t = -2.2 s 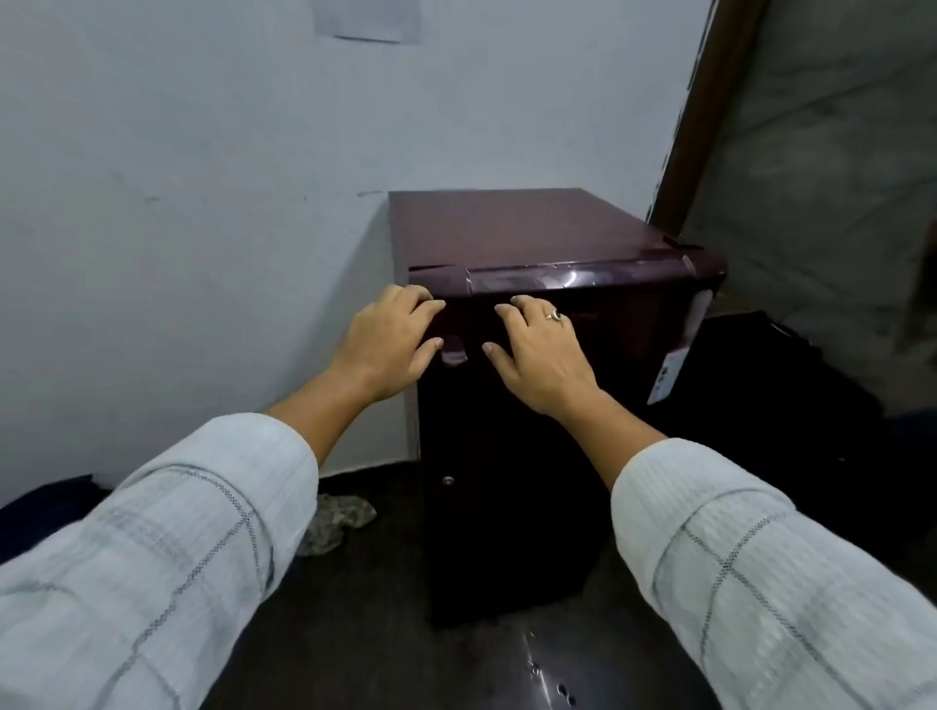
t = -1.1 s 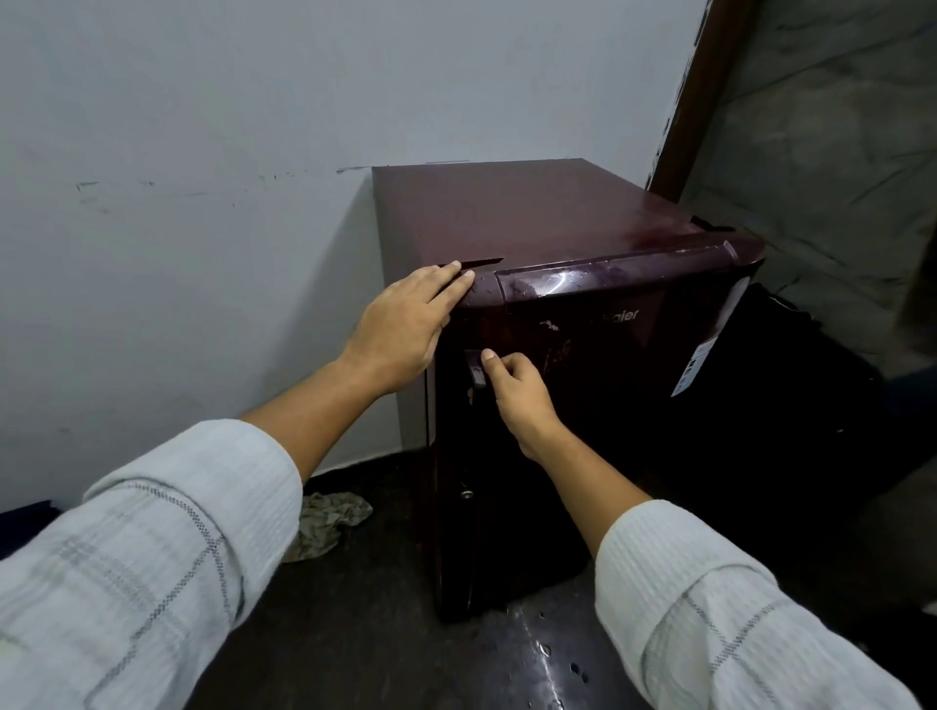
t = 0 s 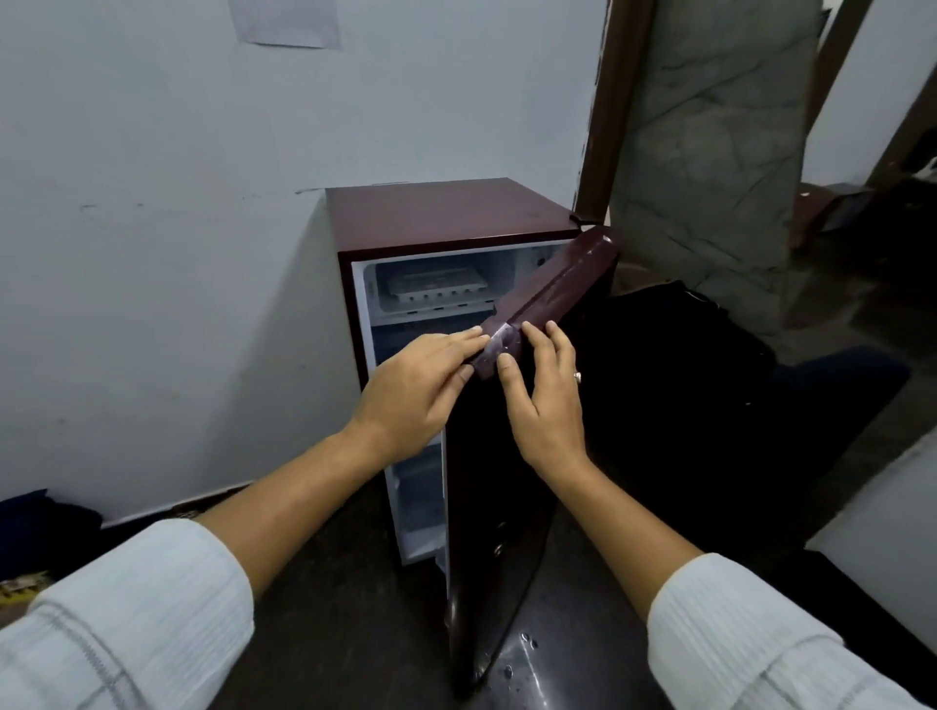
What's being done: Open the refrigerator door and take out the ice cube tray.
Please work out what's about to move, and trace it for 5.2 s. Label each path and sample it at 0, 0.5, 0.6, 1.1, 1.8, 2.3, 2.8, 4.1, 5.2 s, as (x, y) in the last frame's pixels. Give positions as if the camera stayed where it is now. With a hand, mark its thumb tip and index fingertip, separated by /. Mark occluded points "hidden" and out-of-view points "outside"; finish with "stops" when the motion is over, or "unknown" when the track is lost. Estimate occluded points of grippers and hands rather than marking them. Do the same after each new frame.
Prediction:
maroon refrigerator door: (520, 447) (588, 475) (602, 483) (649, 473) (653, 472) (641, 442) stops
left hand: (466, 366)/(482, 335) (650, 423)/(641, 362) (688, 427)/(678, 367) (837, 446)/(833, 372) (813, 429)/(806, 348) (537, 368)/(525, 309) (423, 334)/(407, 296) (417, 292)/(396, 281) (435, 303)/(414, 298)
right hand: (505, 357)/(524, 325) (680, 401)/(689, 366) (723, 410)/(729, 376) (916, 407)/(902, 382) (889, 386)/(901, 355) (593, 350)/(596, 329) (464, 322)/(469, 309) (484, 283)/(482, 283) (496, 297)/(493, 293)

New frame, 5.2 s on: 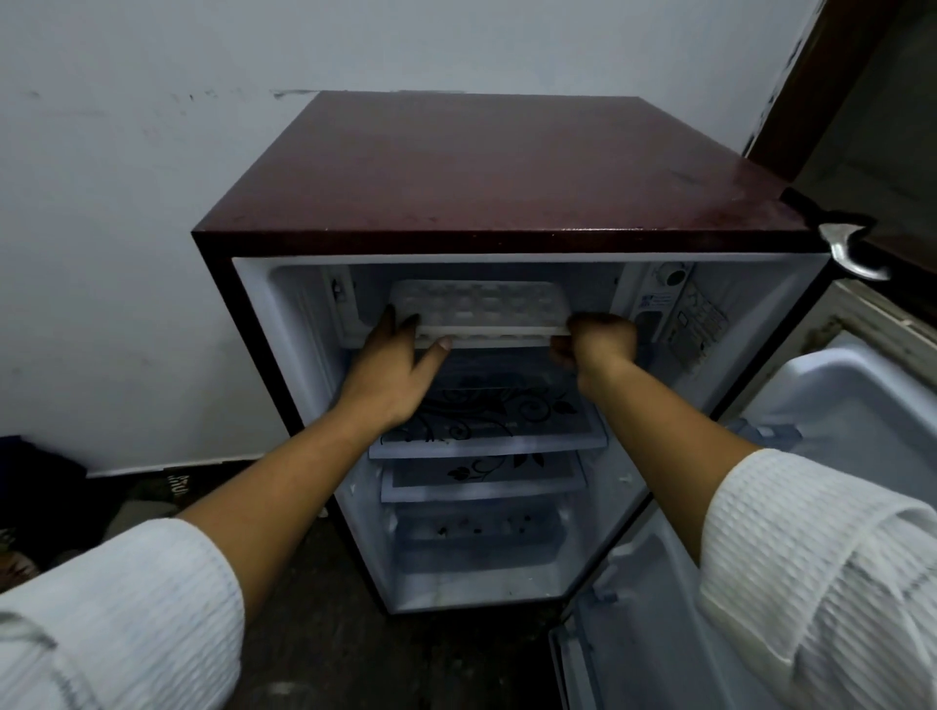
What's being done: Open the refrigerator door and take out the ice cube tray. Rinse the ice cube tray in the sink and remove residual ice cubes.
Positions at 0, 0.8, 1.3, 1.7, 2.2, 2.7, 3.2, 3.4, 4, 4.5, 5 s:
white ice cube tray: (480, 307) (464, 392) (444, 504) (402, 688) outside hidden hidden hidden hidden hidden hidden
left hand: (446, 337)/(417, 313) (386, 426)/(381, 401) (273, 480)/(296, 459) (259, 603)/(290, 594) outside outside unknown
right hand: (572, 328)/(567, 322) (585, 433)/(575, 417) (603, 584)/(593, 554) outside outside unknown

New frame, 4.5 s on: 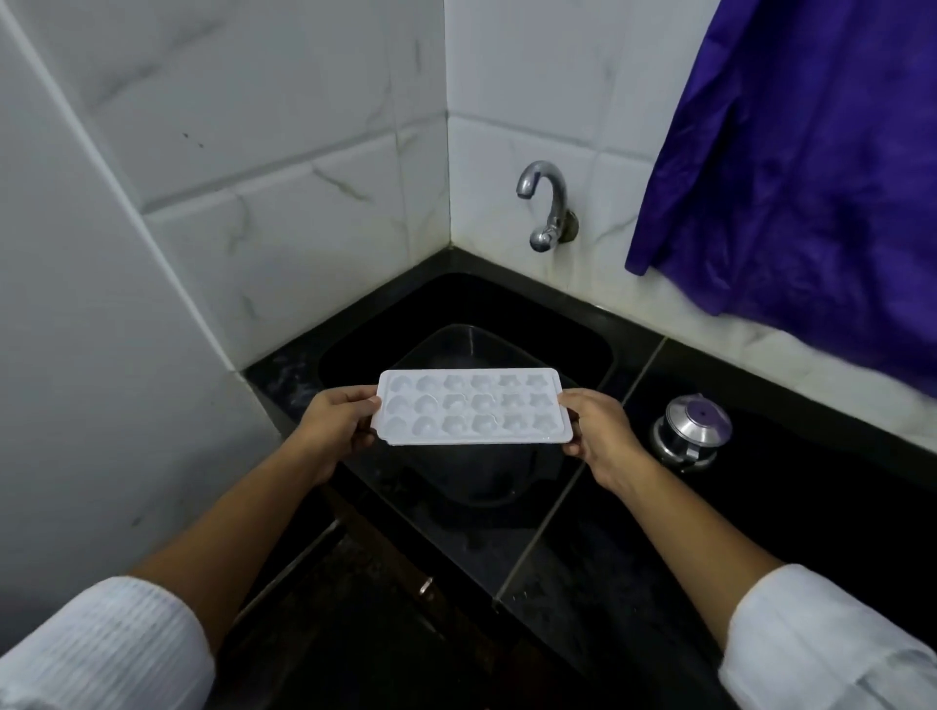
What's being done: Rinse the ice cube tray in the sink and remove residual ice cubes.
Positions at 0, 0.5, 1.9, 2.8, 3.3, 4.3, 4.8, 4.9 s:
white ice cube tray: (471, 405) (452, 361) (475, 306) (477, 302) (485, 315) (498, 321) (543, 326) (538, 325)
left hand: (376, 398)/(392, 390) (375, 341)/(390, 337) (420, 280)/(426, 291) (435, 255)/(447, 269) (435, 274)/(450, 288) (444, 286)/(456, 300) (492, 283)/(508, 282) (489, 282)/(506, 281)
right hand: (556, 400)/(544, 400) (529, 380)/(519, 367) (534, 327)/(525, 330) (548, 220)/(548, 239) (539, 229)/(540, 239) (557, 304)/(547, 319) (598, 342)/(592, 349) (594, 341)/(588, 347)

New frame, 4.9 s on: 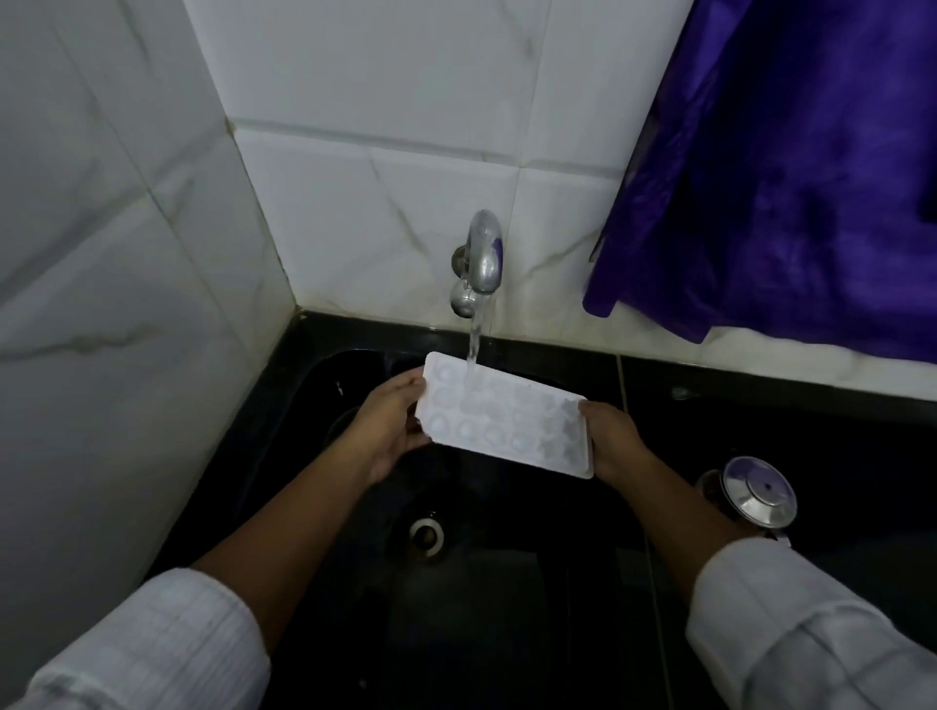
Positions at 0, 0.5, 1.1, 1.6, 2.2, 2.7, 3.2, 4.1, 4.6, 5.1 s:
white ice cube tray: (505, 416) (424, 410) (434, 397) (519, 427) (407, 433) (407, 415) (417, 436) (426, 479) (414, 486) (413, 494)
left hand: (420, 387)/(442, 376) (338, 401)/(355, 388) (350, 384)/(370, 371) (432, 410)/(450, 397) (314, 408)/(338, 407) (315, 389)/(338, 394) (323, 407)/(349, 410) (329, 442)/(381, 452) (314, 449)/(365, 457) (314, 451)/(367, 461)
right hand: (574, 408)/(563, 413) (501, 389)/(488, 387) (523, 389)/(507, 375) (608, 426)/(594, 412) (495, 423)/(479, 410) (472, 282)/(471, 300) (466, 288)/(454, 295) (507, 442)/(514, 435) (476, 465)/(485, 442) (474, 469)/(486, 448)

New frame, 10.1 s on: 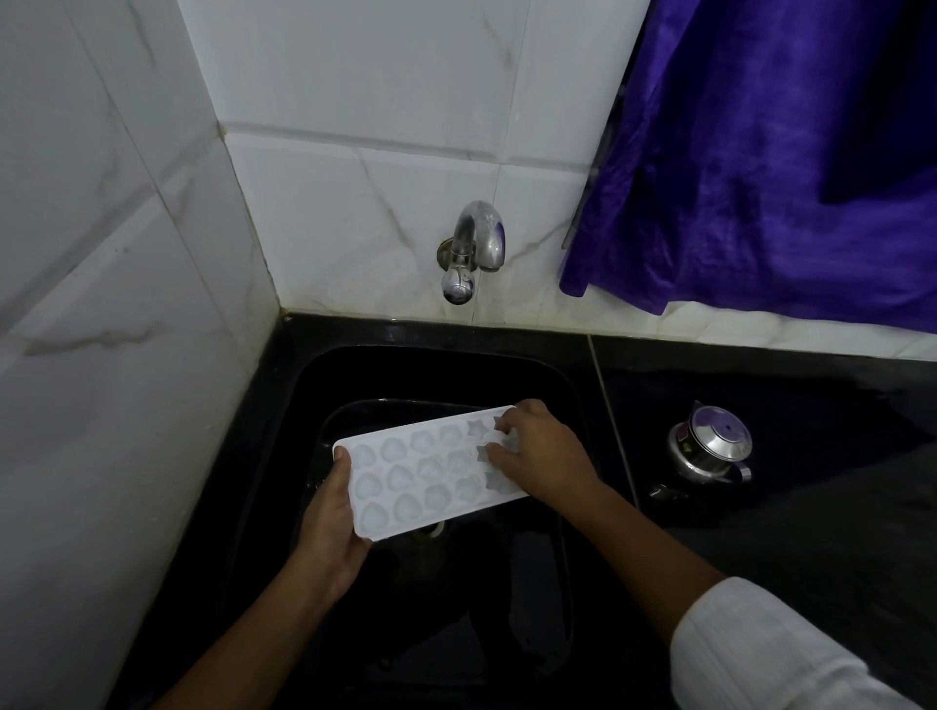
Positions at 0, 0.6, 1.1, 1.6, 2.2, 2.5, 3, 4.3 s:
white ice cube tray: (436, 471) (435, 473) (434, 474) (434, 476) (434, 483) (434, 480) (434, 486) (487, 500)
left hand: (342, 447)/(389, 451) (340, 447)/(389, 451) (344, 453)/(394, 459) (340, 452)/(389, 458) (341, 458)/(388, 464) (342, 456)/(391, 462) (342, 467)/(392, 471) (393, 503)/(436, 497)
right hand: (482, 447)/(498, 427) (488, 444)/(493, 425) (465, 440)/(468, 426) (461, 446)/(468, 433) (460, 456)/(467, 441) (459, 456)/(472, 440) (466, 458)/(474, 435) (512, 468)/(510, 447)

